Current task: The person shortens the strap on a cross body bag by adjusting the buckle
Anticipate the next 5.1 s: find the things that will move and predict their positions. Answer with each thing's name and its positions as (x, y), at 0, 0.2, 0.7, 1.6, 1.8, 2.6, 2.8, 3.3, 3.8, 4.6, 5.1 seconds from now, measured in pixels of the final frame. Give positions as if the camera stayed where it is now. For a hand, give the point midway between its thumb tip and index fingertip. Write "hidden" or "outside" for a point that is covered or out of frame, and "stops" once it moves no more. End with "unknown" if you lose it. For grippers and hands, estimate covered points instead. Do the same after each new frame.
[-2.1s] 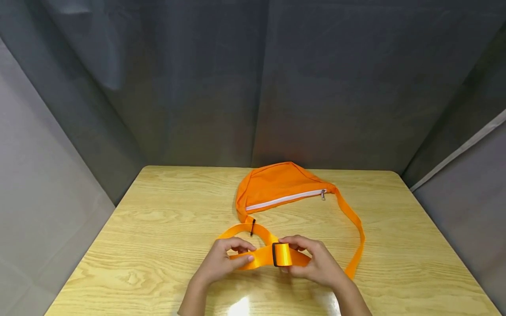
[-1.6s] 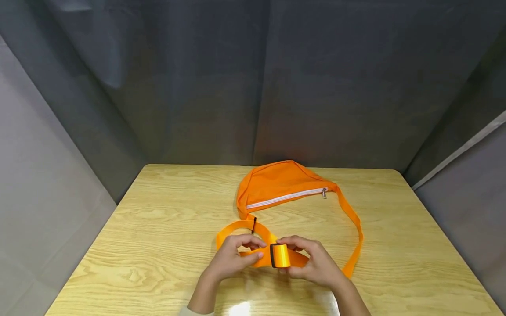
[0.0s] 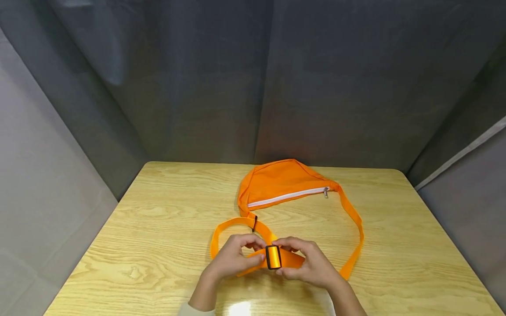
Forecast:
right hand: (282, 256) (285, 255) (284, 255) (298, 252) (298, 253) (293, 249) (294, 248) (291, 249) (294, 251) (294, 249) (290, 247)

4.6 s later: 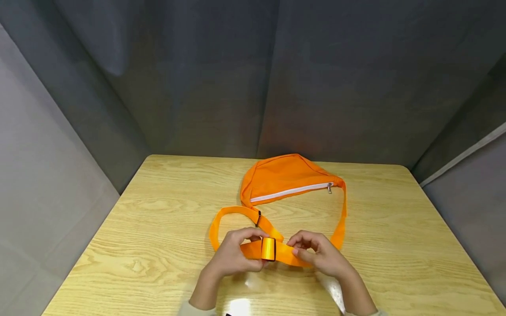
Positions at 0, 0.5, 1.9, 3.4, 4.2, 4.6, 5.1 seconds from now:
left hand: (274, 249) (275, 250) (275, 248) (262, 244) (272, 244) (261, 245) (268, 245)
right hand: (297, 246) (293, 244) (282, 249) (285, 250) (283, 251) (287, 250) (283, 252)

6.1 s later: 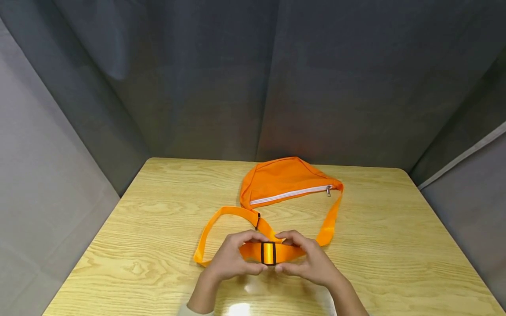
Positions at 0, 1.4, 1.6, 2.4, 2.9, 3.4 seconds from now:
left hand: (274, 253) (271, 248) (271, 247) (271, 242) stops
right hand: (283, 249) (298, 245) (292, 244) (294, 242) (296, 239) (292, 240)

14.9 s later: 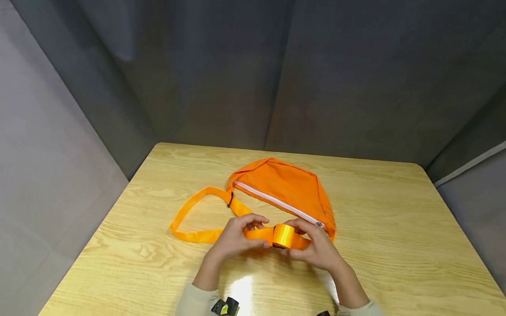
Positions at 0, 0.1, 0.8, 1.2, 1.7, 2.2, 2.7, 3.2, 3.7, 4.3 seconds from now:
left hand: (277, 233) (276, 232) (269, 231) (264, 231) (275, 230) (267, 230) (274, 231) (265, 230) (277, 232) (266, 230)

